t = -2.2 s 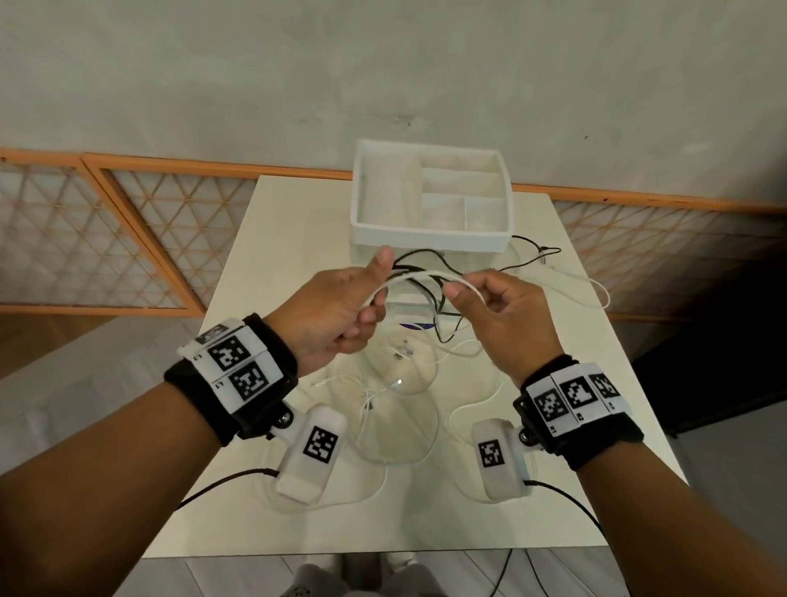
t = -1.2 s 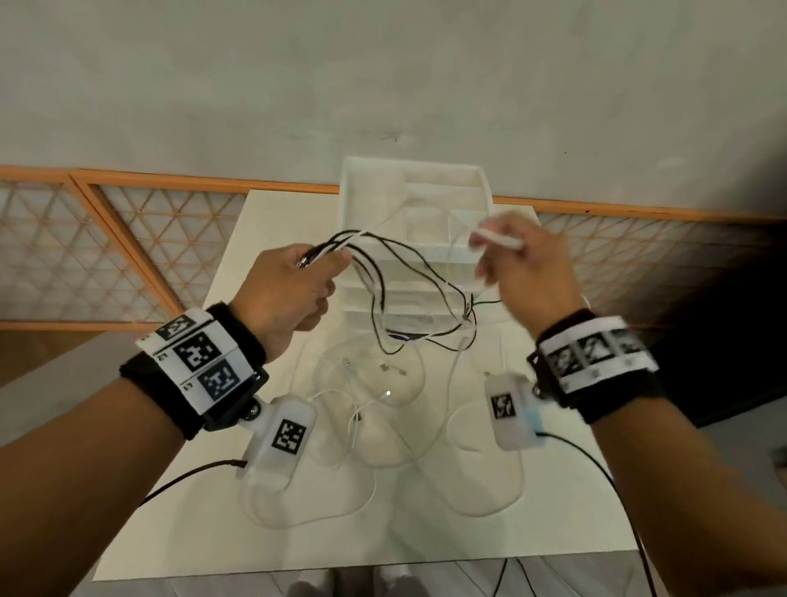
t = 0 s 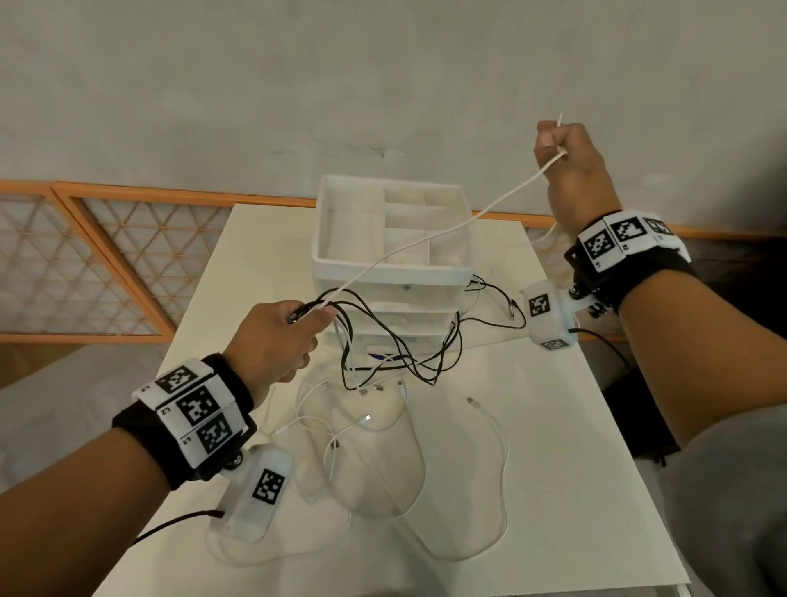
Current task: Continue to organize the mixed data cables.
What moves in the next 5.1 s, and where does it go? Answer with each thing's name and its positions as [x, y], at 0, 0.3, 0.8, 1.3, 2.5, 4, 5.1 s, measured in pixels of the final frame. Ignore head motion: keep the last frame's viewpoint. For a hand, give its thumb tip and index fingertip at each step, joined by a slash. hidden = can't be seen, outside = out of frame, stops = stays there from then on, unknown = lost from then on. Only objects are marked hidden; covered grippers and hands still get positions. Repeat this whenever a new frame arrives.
bundle of black and white data cables: [381, 335] [382, 326] [417, 292] [379, 368] [385, 352] [372, 315] [347, 368]
left hand: [333, 307]/[311, 322] [333, 298]/[311, 317] [392, 303]/[371, 316] [363, 384]/[332, 403] [351, 364]/[335, 368] [324, 302]/[318, 310] [270, 380]/[259, 394]
right hand: [539, 136]/[529, 148] [518, 312]/[500, 276] [441, 353]/[463, 367] [400, 418]/[395, 353] [464, 335]/[462, 340] [434, 385]/[440, 394] [542, 252]/[530, 267]

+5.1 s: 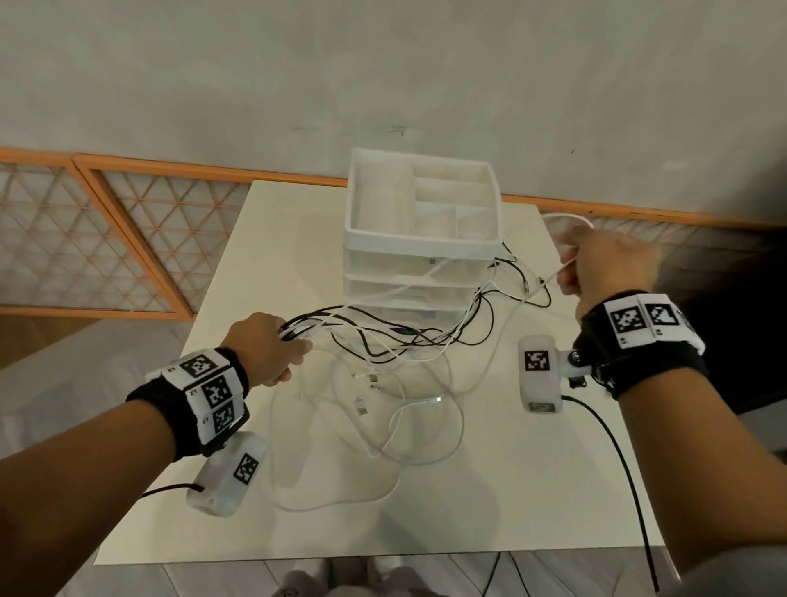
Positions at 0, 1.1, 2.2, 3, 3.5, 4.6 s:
bundle of black and white data cables: [381, 332] [413, 329] [404, 325] [406, 352] [407, 331] [397, 308]
left hand: [305, 344]/[294, 357] [367, 325]/[366, 343] [428, 345]/[419, 341] [385, 366]/[363, 378] [355, 332]/[334, 356] [353, 292]/[347, 308]
right hand: [575, 224]/[563, 239] [572, 191]/[573, 188] [401, 348]/[393, 327] [423, 350]/[430, 355] [463, 400]/[450, 384] [440, 297]/[437, 306]

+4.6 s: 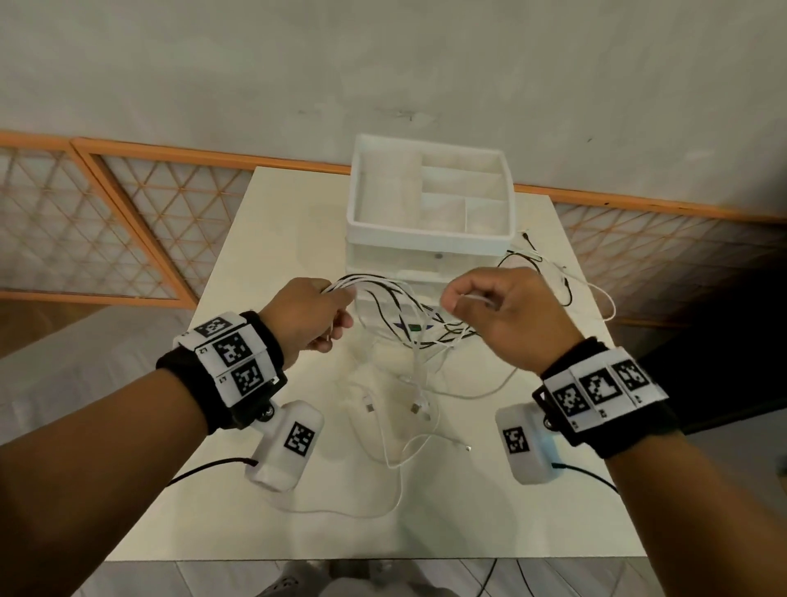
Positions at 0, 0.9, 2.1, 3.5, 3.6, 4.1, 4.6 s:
bundle of black and white data cables: [400, 308] [407, 275] [411, 318] [437, 275] [438, 270] [436, 247] [416, 273]
left hand: [355, 289]/[347, 307] [377, 259]/[366, 271] [359, 288]/[343, 299] [450, 282]/[434, 290] [433, 285]/[428, 286] [391, 249]/[381, 267] [354, 238]/[343, 260]
right hand: [446, 297]/[442, 308] [467, 316]/[472, 330] [591, 170]/[578, 186] [421, 300]/[428, 303] [450, 317]/[466, 331] [480, 297]/[503, 290] [497, 359]/[506, 346]

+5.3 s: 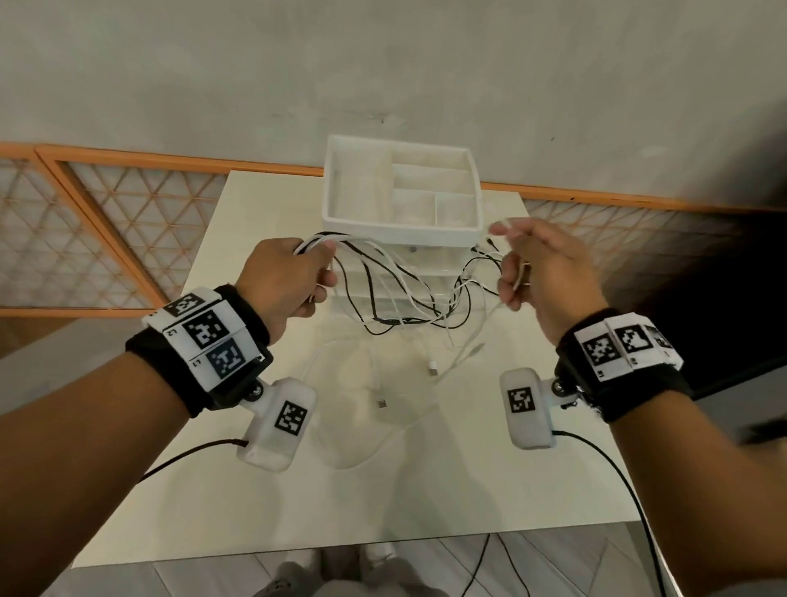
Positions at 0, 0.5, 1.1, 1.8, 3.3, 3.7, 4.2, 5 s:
bundle of black and white data cables: [393, 283] [412, 326] [396, 293] [409, 300] [384, 271] [390, 287] [394, 293] [386, 298]
left hand: [333, 240]/[335, 256] [402, 346]/[380, 348] [392, 308]/[368, 302] [376, 312]/[360, 308] [381, 285]/[360, 281] [383, 285]/[372, 287] [349, 257]/[338, 282] [323, 260]/[301, 294]
right hand: [510, 234]/[491, 233] [537, 184]/[528, 174] [421, 320]/[417, 297] [470, 242]/[481, 256] [406, 301]/[407, 282] [413, 253]/[419, 271] [514, 238]/[518, 265] [541, 195]/[570, 192]

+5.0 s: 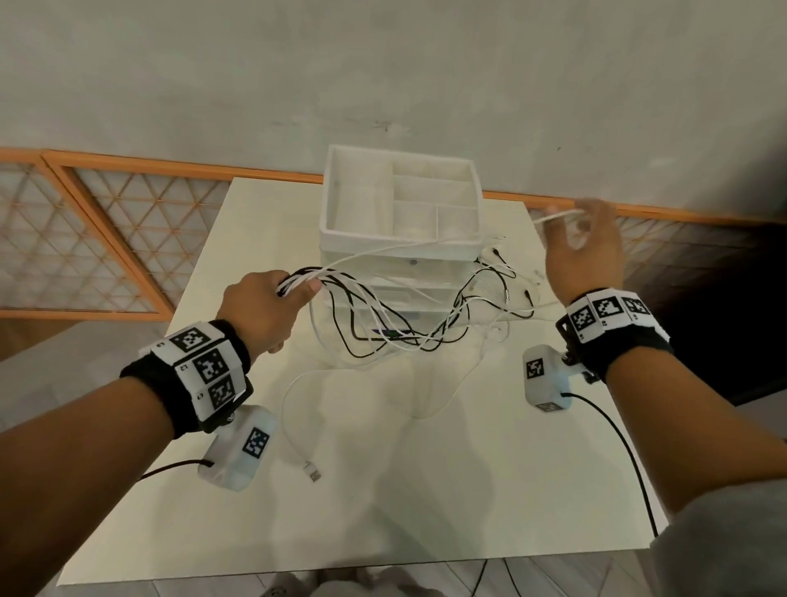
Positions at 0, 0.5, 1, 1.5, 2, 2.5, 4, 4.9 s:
bundle of black and white data cables: [384, 314] [391, 314] [397, 312] [395, 314] [389, 318] [382, 322] [391, 322] [400, 319]
left hand: [319, 275]/[296, 308] [346, 282]/[322, 310] [344, 275]/[320, 307] [331, 274]/[310, 306] [310, 280]/[297, 312] [318, 290]/[302, 319] [362, 322]/[361, 331] [351, 309]/[343, 329]
right hand: [545, 211]/[575, 206] [493, 234]/[520, 193] [522, 233]/[517, 259] [513, 315]/[519, 297] [533, 331]/[536, 357] [548, 259]/[544, 246] [391, 410]/[398, 407] [573, 155]/[577, 169]

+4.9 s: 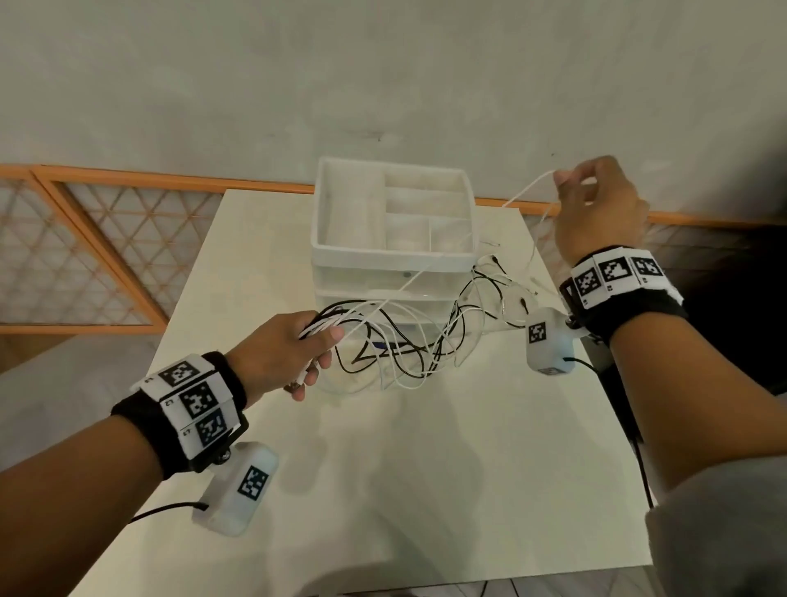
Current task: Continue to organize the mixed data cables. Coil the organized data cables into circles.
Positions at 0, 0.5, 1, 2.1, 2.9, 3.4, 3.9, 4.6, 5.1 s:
bundle of black and white data cables: [393, 335] [388, 313] [390, 322] [369, 376] [357, 379] [371, 360] [368, 353] [362, 347] [386, 350]
left hand: [344, 326]/[335, 346] [339, 285]/[325, 306] [336, 295]/[322, 319] [362, 373]/[348, 371] [341, 324]/[362, 366] [369, 343]/[357, 350] [360, 334]/[353, 339] [357, 326]/[350, 327] [345, 288]/[299, 263]
right hand: [566, 166]/[571, 179] [544, 210]/[561, 221] [568, 230]/[561, 238] [356, 391]/[345, 353] [337, 382]/[354, 377] [346, 363]/[368, 350] [363, 357]/[363, 342] [375, 350]/[377, 344] [386, 354]/[383, 352]

